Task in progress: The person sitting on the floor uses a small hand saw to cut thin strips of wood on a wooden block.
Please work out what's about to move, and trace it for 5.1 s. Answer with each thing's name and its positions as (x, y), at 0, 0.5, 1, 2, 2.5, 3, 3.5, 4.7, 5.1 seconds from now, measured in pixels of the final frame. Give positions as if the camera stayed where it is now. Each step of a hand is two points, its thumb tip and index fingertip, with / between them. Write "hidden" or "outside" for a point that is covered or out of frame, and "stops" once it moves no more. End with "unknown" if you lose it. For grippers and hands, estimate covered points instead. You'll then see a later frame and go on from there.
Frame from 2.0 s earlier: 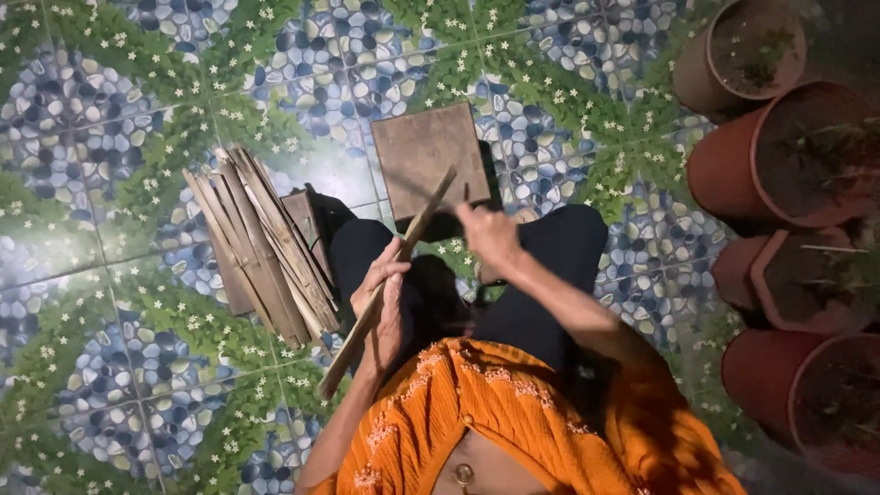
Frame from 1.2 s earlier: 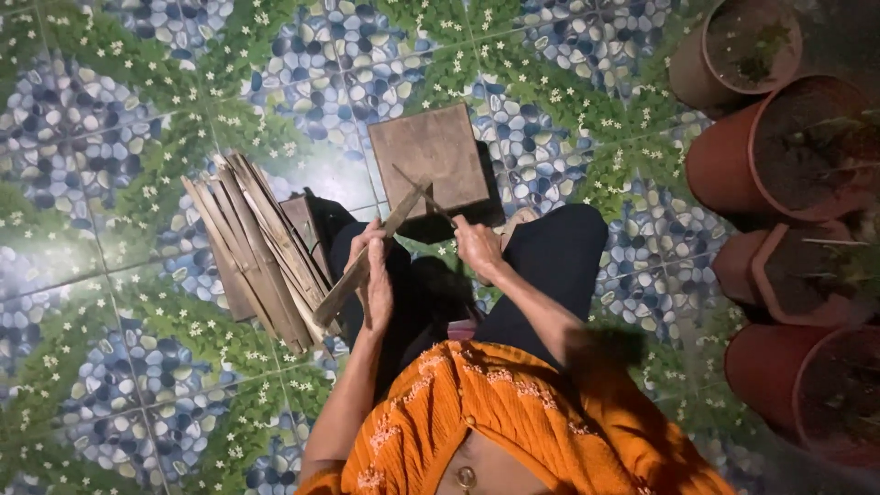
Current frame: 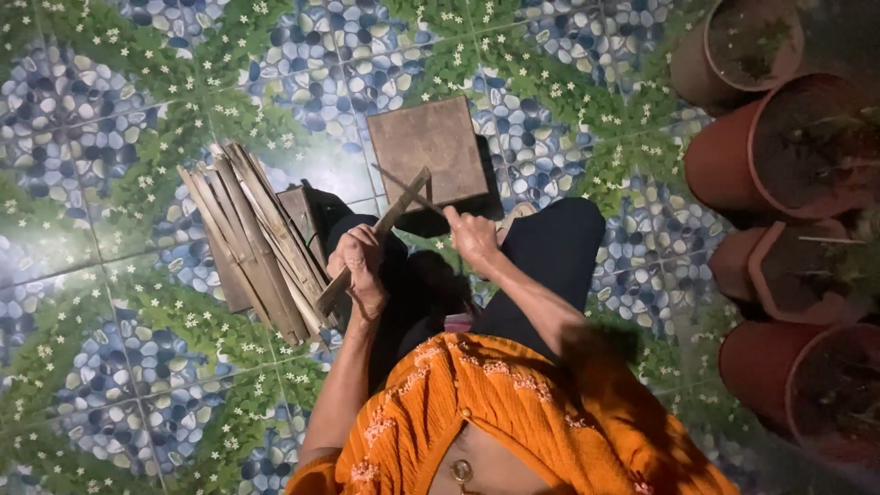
flat bamboo strip: (374, 235) (382, 238) (388, 241) (391, 242) (392, 245) (392, 240) (387, 238) stops
long flat-bladed knife: (421, 199) (387, 213) (418, 199) (414, 205) (409, 195) (411, 199) (410, 193) (409, 202) (405, 211)
left hand: (348, 244)/(373, 260) (365, 239)/(384, 263) (370, 240)/(391, 265) (378, 245)/(396, 270) (383, 246)/(399, 272) (380, 238)/(401, 263) (375, 232)/(394, 258) (377, 239)/(397, 265) (355, 241)/(383, 261)
right hand: (457, 231)/(452, 221) (435, 240)/(422, 225) (452, 224)/(446, 212) (445, 229)/(439, 217) (446, 222)/(440, 211) (447, 221)/(438, 211) (451, 236)/(445, 218) (449, 233)/(445, 225) (446, 233)/(436, 216)

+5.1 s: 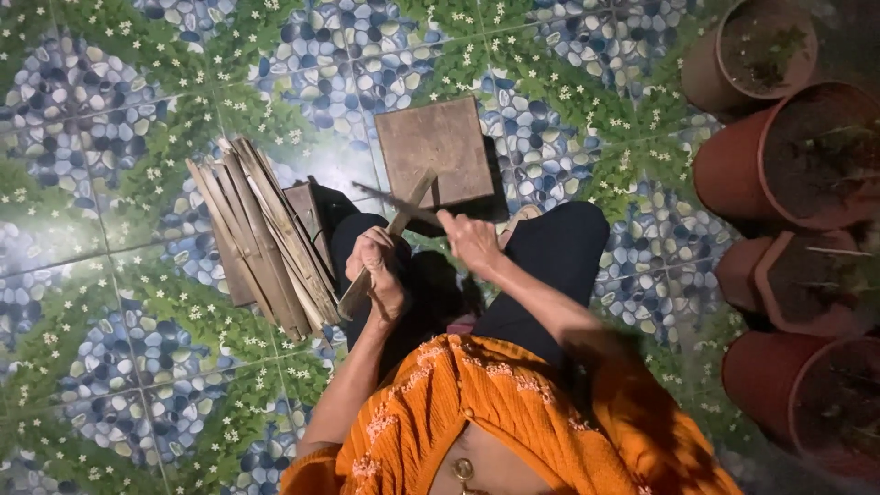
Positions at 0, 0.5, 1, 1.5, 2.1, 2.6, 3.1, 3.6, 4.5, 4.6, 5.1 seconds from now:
flat bamboo strip: (389, 239) (385, 242) (383, 243) (393, 243) (398, 239) (406, 243) (409, 243) (402, 239) (407, 244) stops
long flat-bladed knife: (411, 210) (415, 203) (409, 207) (412, 201) (408, 204) (432, 194) (416, 203) (429, 197) (423, 206) (416, 210) (434, 193)
left hand: (362, 239)/(389, 260) (352, 251)/(376, 260) (350, 242)/(380, 259) (380, 245)/(394, 271) (387, 244)/(401, 269) (407, 250)/(415, 273) (408, 253)/(416, 273) (392, 246)/(406, 271) (403, 256)/(412, 277) stops
right hand: (452, 234)/(443, 217) (452, 230)/(448, 222) (449, 231)/(440, 219) (450, 224)/(446, 210) (449, 227)/(442, 216) (467, 216)/(464, 210) (455, 229)/(448, 220) (463, 216)/(459, 212) (457, 225)/(450, 216) (455, 230)/(447, 219) (466, 216)/(464, 209)

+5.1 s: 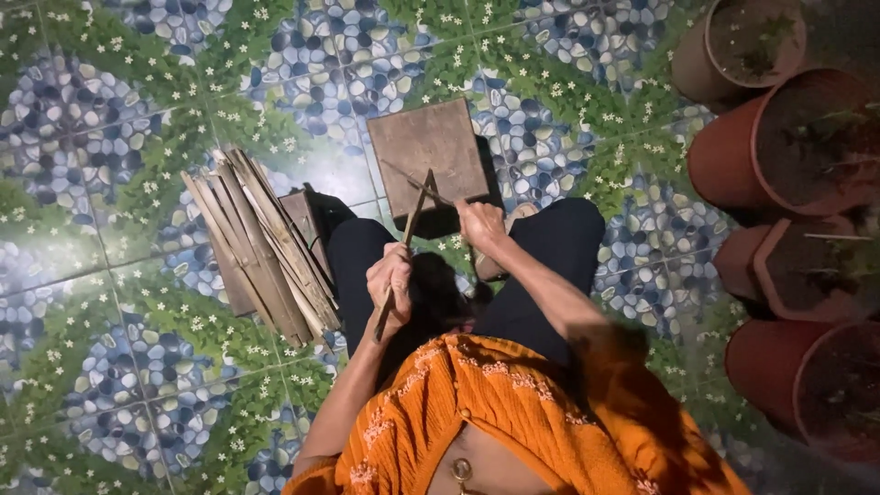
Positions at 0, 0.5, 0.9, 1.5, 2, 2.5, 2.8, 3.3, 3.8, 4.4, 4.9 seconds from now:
flat bamboo strip: (404, 247) (394, 247) (376, 243) (377, 244) (385, 243) (393, 244) (395, 243) (394, 247) (391, 247) (380, 237) (380, 236)
long flat-bladed knife: (432, 194) (427, 201) (400, 202) (431, 195) (434, 192) (401, 201) (413, 197) (427, 195) (441, 191) (455, 205) (453, 203)
left hand: (401, 261)/(412, 281) (382, 256)/(397, 278) (353, 244)/(376, 268) (358, 241)/(378, 265) (369, 246)/(387, 268) (380, 245)/(395, 272) (381, 247)/(400, 272) (384, 250)/(400, 274) (378, 244)/(397, 270) (366, 234)/(379, 263) (376, 232)/(382, 246)
right hand: (464, 217)/(462, 209) (453, 228)/(453, 227) (441, 228)/(435, 213) (463, 224)/(463, 209) (466, 217)/(467, 214) (444, 231)/(435, 213) (439, 211)/(449, 237) (454, 218)/(455, 217) (469, 217)/(466, 209) (480, 226)/(477, 220) (477, 227)/(480, 228)

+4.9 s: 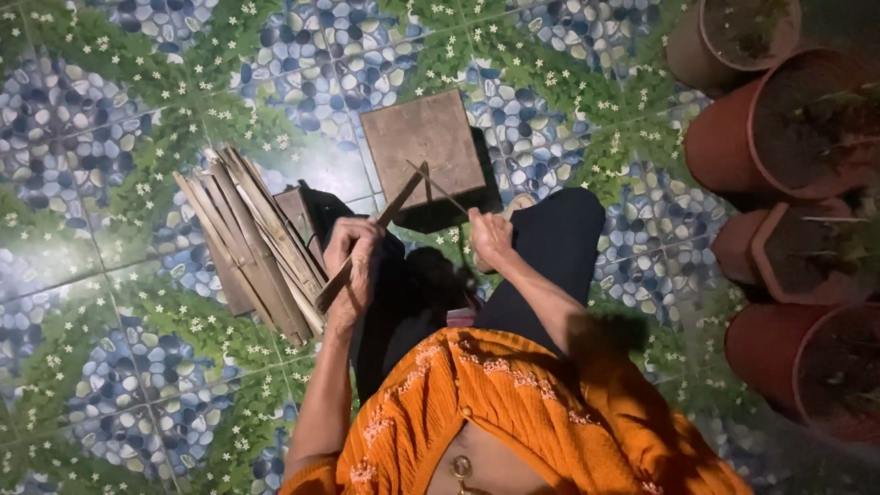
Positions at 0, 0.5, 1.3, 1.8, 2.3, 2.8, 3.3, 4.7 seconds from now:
long flat-bladed knife: (448, 198) (421, 202) (439, 201) (453, 202) (424, 203) (451, 196) (410, 205) (428, 206)
left hand: (369, 229)/(376, 243) (366, 233)/(373, 220) (384, 237)/(392, 226) (383, 238)/(390, 225) (378, 241)/(388, 226) (378, 241)/(386, 228) (374, 243)/(381, 228) (378, 237)/(388, 229)
right hand: (473, 222)/(475, 223) (455, 229)/(455, 221) (464, 211)/(462, 245) (472, 241)/(478, 219) (451, 219)/(446, 234) (477, 228)/(477, 217) (447, 232)/(442, 220) (456, 234)/(448, 220)

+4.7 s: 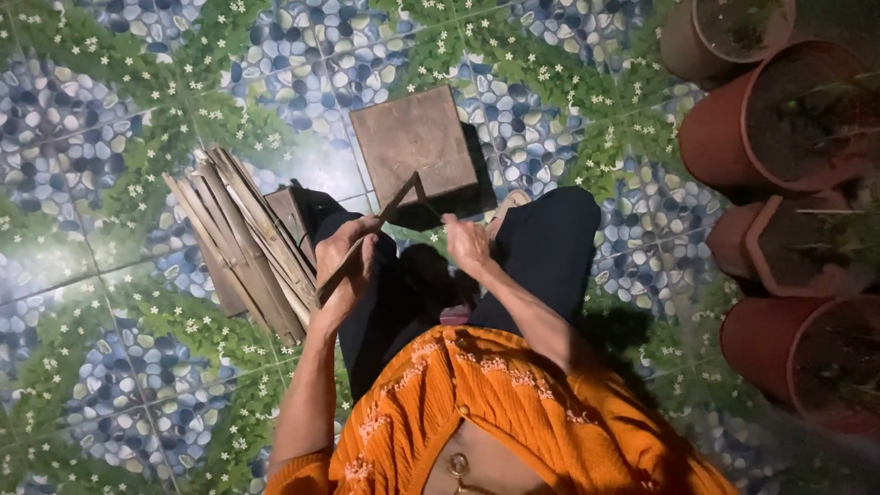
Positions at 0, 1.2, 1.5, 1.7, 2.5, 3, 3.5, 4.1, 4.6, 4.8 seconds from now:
flat bamboo strip: (366, 238) (363, 236) (362, 234) (360, 238) (367, 240) (375, 242) (370, 241) (373, 243) (329, 236) (321, 255)
long flat-bladed knife: (424, 203) (404, 204) (407, 201) (433, 207) (414, 199) (417, 192) (404, 198) (440, 201) (387, 196) (420, 173)
left hand: (371, 235)/(382, 226) (361, 233)/(373, 228) (359, 231)/(369, 226) (360, 234)/(370, 226) (370, 237)/(377, 225) (377, 242)/(384, 230) (371, 240)/(378, 228) (378, 241)/(384, 235) (320, 196)/(342, 224) (330, 199)/(345, 241)
right hand: (452, 232)/(444, 218) (434, 233)/(429, 217) (436, 230)/(429, 215) (449, 232)/(447, 220) (448, 224)/(442, 215) (447, 216)/(441, 210) (439, 224)/(433, 213) (461, 229)/(460, 220) (427, 226)/(421, 209) (449, 209)/(445, 195)

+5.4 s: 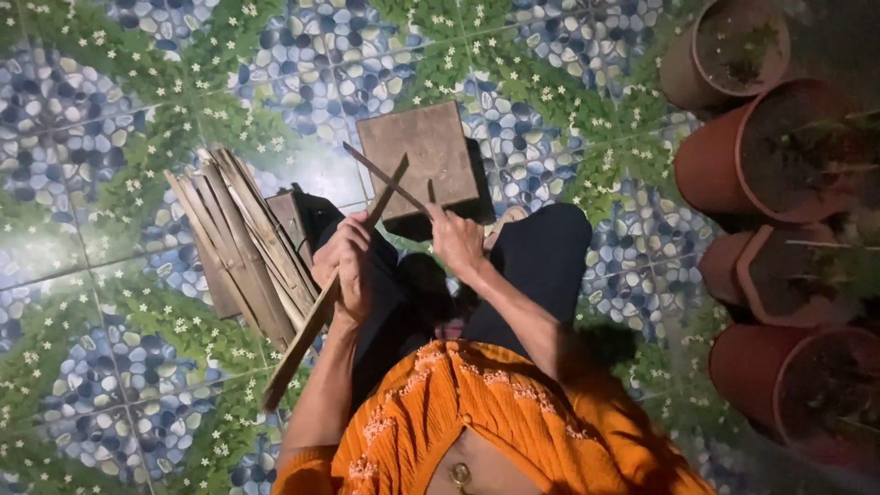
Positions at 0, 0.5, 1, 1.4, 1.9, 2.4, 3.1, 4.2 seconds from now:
flat bamboo strip: (341, 272) (334, 281) (315, 286) (299, 256) (295, 270) (351, 240) (372, 255) (387, 261)
long flat-bladed knife: (399, 190) (430, 189) (459, 198) (504, 154) (499, 174) (436, 206) (429, 209) (425, 204)
left hand: (346, 247)/(368, 265) (335, 260)/(359, 277) (290, 268)/(328, 295) (232, 243)/(268, 258) (270, 247)/(296, 262) (345, 210)/(372, 233) (390, 238)/(394, 224) (398, 243)/(408, 231)
right hand: (436, 223)/(430, 209) (458, 217)/(449, 205) (480, 210)/(481, 203) (499, 192)/(489, 201) (492, 216)/(482, 217) (447, 237)/(456, 246) (438, 225)/(443, 228) (442, 229)/(447, 231)

